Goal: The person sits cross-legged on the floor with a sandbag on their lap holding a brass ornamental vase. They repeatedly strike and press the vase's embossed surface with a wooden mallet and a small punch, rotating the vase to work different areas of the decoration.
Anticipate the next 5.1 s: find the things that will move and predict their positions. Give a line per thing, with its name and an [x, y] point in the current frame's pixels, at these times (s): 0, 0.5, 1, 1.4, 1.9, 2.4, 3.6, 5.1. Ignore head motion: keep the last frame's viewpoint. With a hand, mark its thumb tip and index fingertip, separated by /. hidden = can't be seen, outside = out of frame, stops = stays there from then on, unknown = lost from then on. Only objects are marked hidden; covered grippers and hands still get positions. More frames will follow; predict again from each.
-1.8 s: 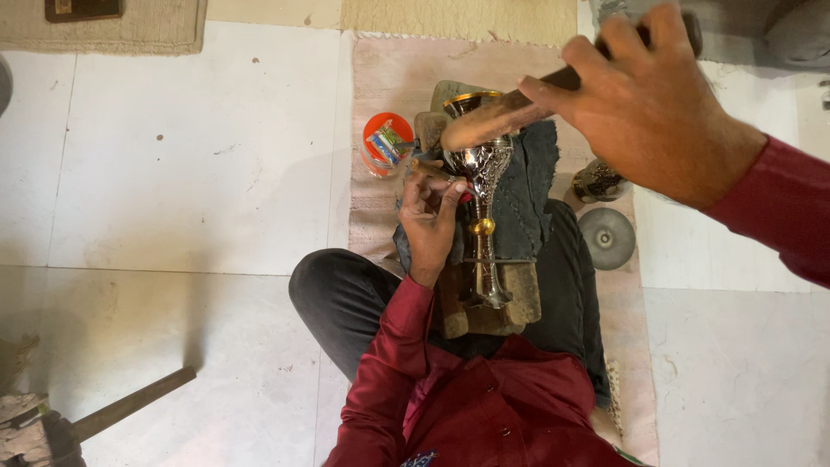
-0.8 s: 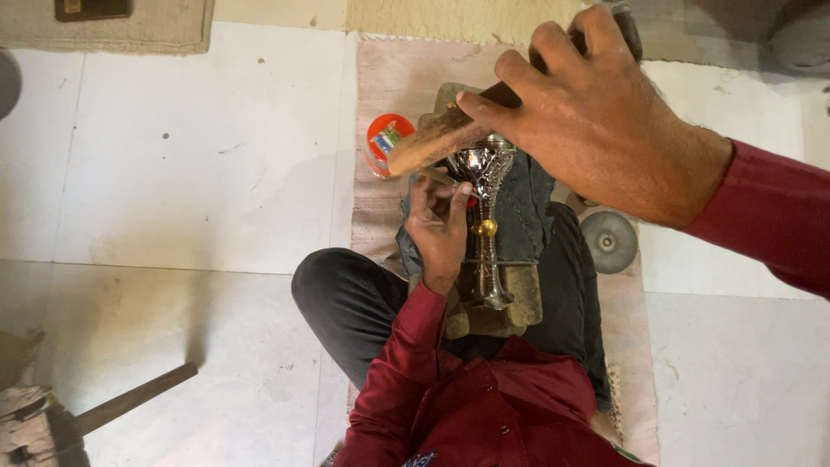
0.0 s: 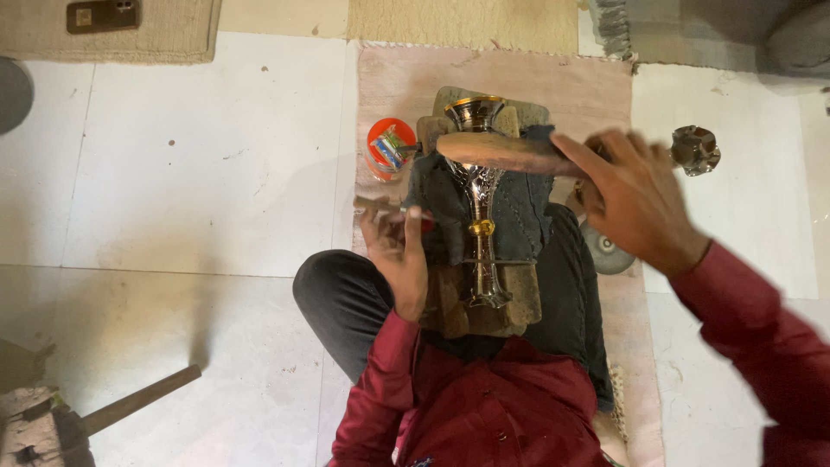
flat wooden mallet stick: [534, 156] [473, 270] [506, 257] [539, 255] [547, 186] [558, 179] [551, 194] [564, 176]
small metal punch: [389, 208] [427, 237] [434, 243] [423, 229] [498, 178] [507, 178] [495, 183] [495, 188]
engraved brass vase with gold rim: [480, 189] [477, 187] [476, 190] [485, 206] stops
left hand: [416, 212]/[389, 195] [462, 255]/[433, 233] [468, 247]/[448, 227] [441, 232]/[431, 223] [489, 197]/[500, 161] [494, 203]/[510, 162] [482, 206]/[498, 168] [481, 205]/[500, 175]
right hand: [580, 190]/[565, 138] [480, 300]/[500, 271] [493, 297]/[495, 274] [519, 295]/[524, 270] [574, 232]/[576, 179] [592, 221]/[588, 173] [581, 237]/[574, 187] [611, 219]/[603, 171]

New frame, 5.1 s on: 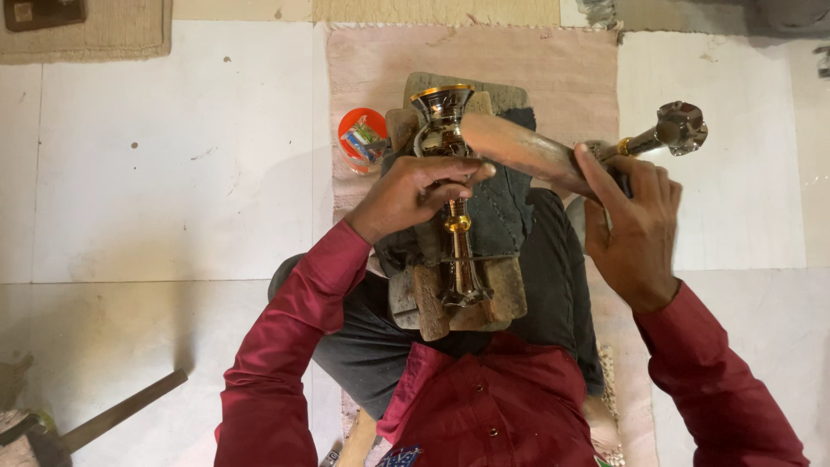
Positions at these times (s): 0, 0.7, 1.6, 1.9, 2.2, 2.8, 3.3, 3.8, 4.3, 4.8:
flat wooden mallet stick: [547, 160] [523, 184] [567, 184] [584, 186] [567, 186] [570, 181] [611, 179] [542, 177] [626, 156] [616, 182]
small metal punch: [477, 175] [517, 173] [518, 171] [519, 169] [516, 173] [513, 177] [516, 172] [499, 176] stops
left hand: [464, 193]/[482, 162] [490, 185]/[525, 157] [485, 177]/[520, 161] [486, 177]/[520, 158] [485, 190]/[520, 162] [483, 188]/[524, 163] [492, 189]/[528, 155] [484, 194]/[509, 163] [488, 196]/[510, 169] [485, 194]/[505, 162]
right hand: [597, 201]/[587, 154] [530, 231]/[544, 183] [568, 234]/[589, 184] [569, 234]/[596, 190] [555, 234]/[579, 192] [581, 227]/[595, 181] [588, 224]/[618, 182] [564, 230]/[571, 178] [599, 208]/[623, 168] [605, 209]/[611, 173]

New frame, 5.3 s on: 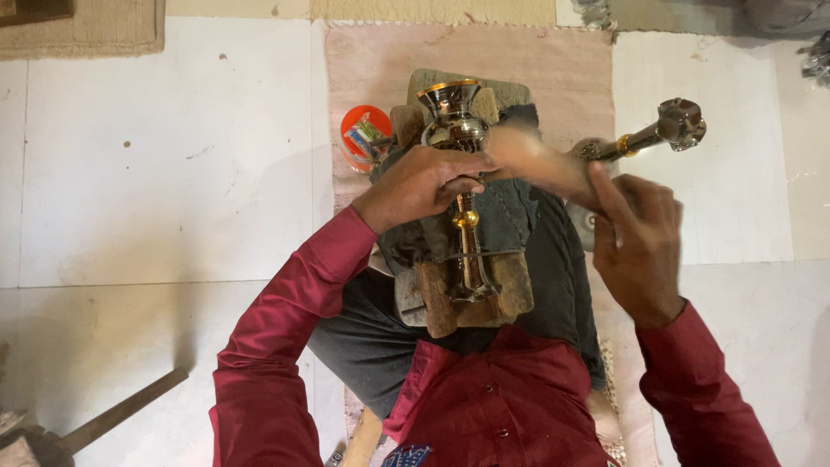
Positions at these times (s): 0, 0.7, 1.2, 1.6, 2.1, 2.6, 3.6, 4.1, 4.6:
flat wooden mallet stick: [560, 173] [524, 170] [531, 154] [606, 125] [643, 115] [663, 122] [557, 165] [557, 173] [520, 159]
small metal punch: [490, 176] [443, 143] [482, 163] [491, 156] [499, 156] [500, 158] [497, 166] [502, 169] [444, 147]
left hand: [479, 192]/[499, 161] [452, 171]/[452, 131] [468, 186]/[487, 152] [475, 177]/[495, 139] [481, 175]/[503, 138] [480, 175]/[508, 139] [481, 176]/[512, 151] [481, 174]/[517, 154] [451, 164]/[449, 134]
right hand: [596, 212]/[593, 172] [554, 216]/[554, 166] [555, 202]/[557, 153] [578, 181]/[608, 125] [591, 182]/[627, 131] [600, 191]/[652, 140] [579, 213]/[594, 179] [568, 219]/[590, 180] [556, 205]/[557, 161]

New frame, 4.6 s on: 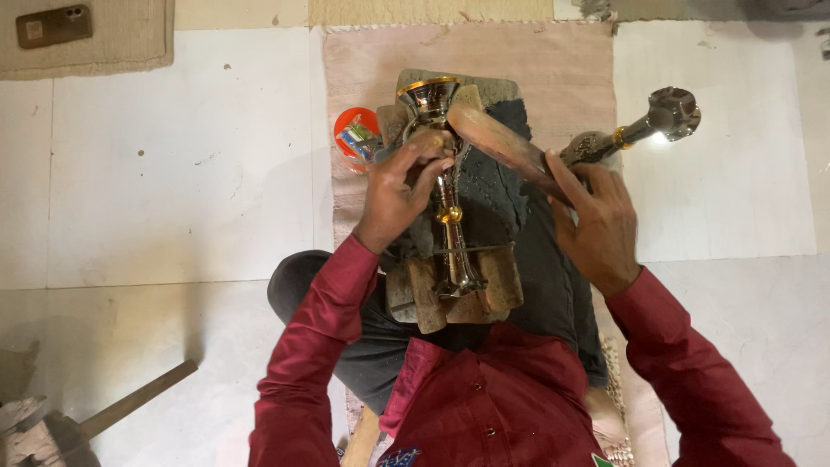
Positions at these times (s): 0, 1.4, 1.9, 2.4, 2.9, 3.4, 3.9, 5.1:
flat wooden mallet stick: [516, 154] [464, 163] [488, 156] [497, 150] [496, 145] [530, 135] [533, 131] [518, 158]
small metal punch: [438, 145] hidden hidden hidden hidden hidden hidden [410, 133]
left hand: [446, 162]/[442, 132] [438, 174]/[443, 163] [436, 176]/[436, 165] [434, 175]/[434, 167] [434, 171]/[434, 162] [438, 170]/[438, 154] [442, 167]/[439, 156] [418, 150]/[398, 116]
right hand: [555, 200]/[553, 155] [531, 150]/[466, 150] [542, 147]/[484, 145] [545, 153]/[500, 138] [552, 168]/[529, 122] [599, 141]/[547, 116] [591, 157]/[567, 105] [553, 204]/[551, 155]

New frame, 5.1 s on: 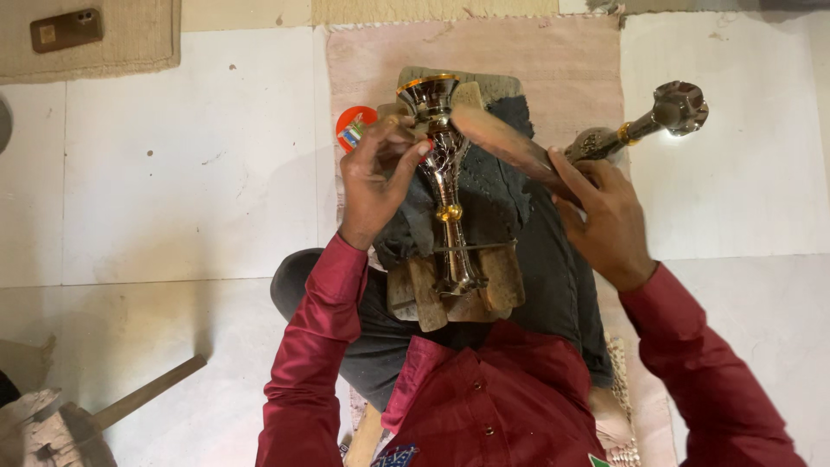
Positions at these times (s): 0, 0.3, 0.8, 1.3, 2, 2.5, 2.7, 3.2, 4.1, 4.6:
flat wooden mallet stick: [523, 156] [526, 155] [540, 128] [569, 55] [578, 11] [559, 12] [594, 12] [539, 91] outside [523, 71]
small metal punch: [412, 131] [412, 121] [422, 101] [440, 85] [445, 81] [449, 81] [450, 79] [427, 94] [435, 88] [413, 98]
left hand: [421, 148]/[401, 114] [425, 139]/[415, 106] [438, 118]/[426, 74] [446, 113]/[434, 68] [450, 112]/[440, 64] [451, 111]/[447, 65] [451, 113]/[449, 67] [439, 117]/[424, 73] [442, 116]/[430, 67] [429, 117]/[403, 73]
right hand: [558, 202]/[555, 152] [559, 200]/[559, 152] [590, 169]/[573, 123] [622, 71]/[582, 36] [578, 56]/outside [586, 50]/[553, 0] [580, 63]/outside [594, 114]/[547, 73] [597, 48]/outside [596, 103]/[543, 51]

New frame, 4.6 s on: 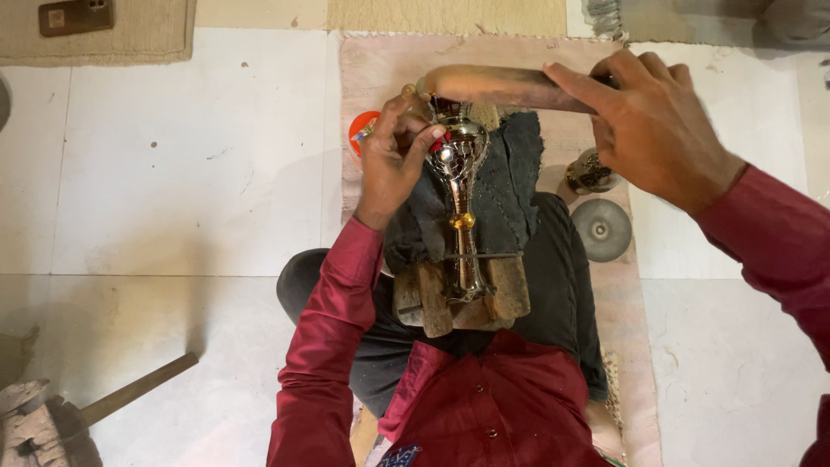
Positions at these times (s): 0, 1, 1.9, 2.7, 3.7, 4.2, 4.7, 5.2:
flat wooden mallet stick: [534, 88] [539, 12] [570, 12] [538, 41] [545, 164] [597, 124] [549, 143] [553, 143]
small metal punch: [425, 106] [426, 103] [435, 102] [440, 107] [465, 141] [467, 143] hidden hidden
left hand: [440, 126]/[418, 82] [442, 126]/[425, 78] [448, 128]/[435, 75] [450, 126]/[446, 79] [456, 158]/[467, 129] [459, 159]/[470, 130] [461, 159]/[473, 139] [463, 160]/[479, 136]
right hand: [602, 123]/[556, 71] [588, 43]/[563, 18] [593, 43]/[570, 18] [620, 45]/[576, 14] [579, 206]/[575, 162] [609, 173]/[634, 113] [616, 175]/[592, 134] [618, 181]/[595, 141]

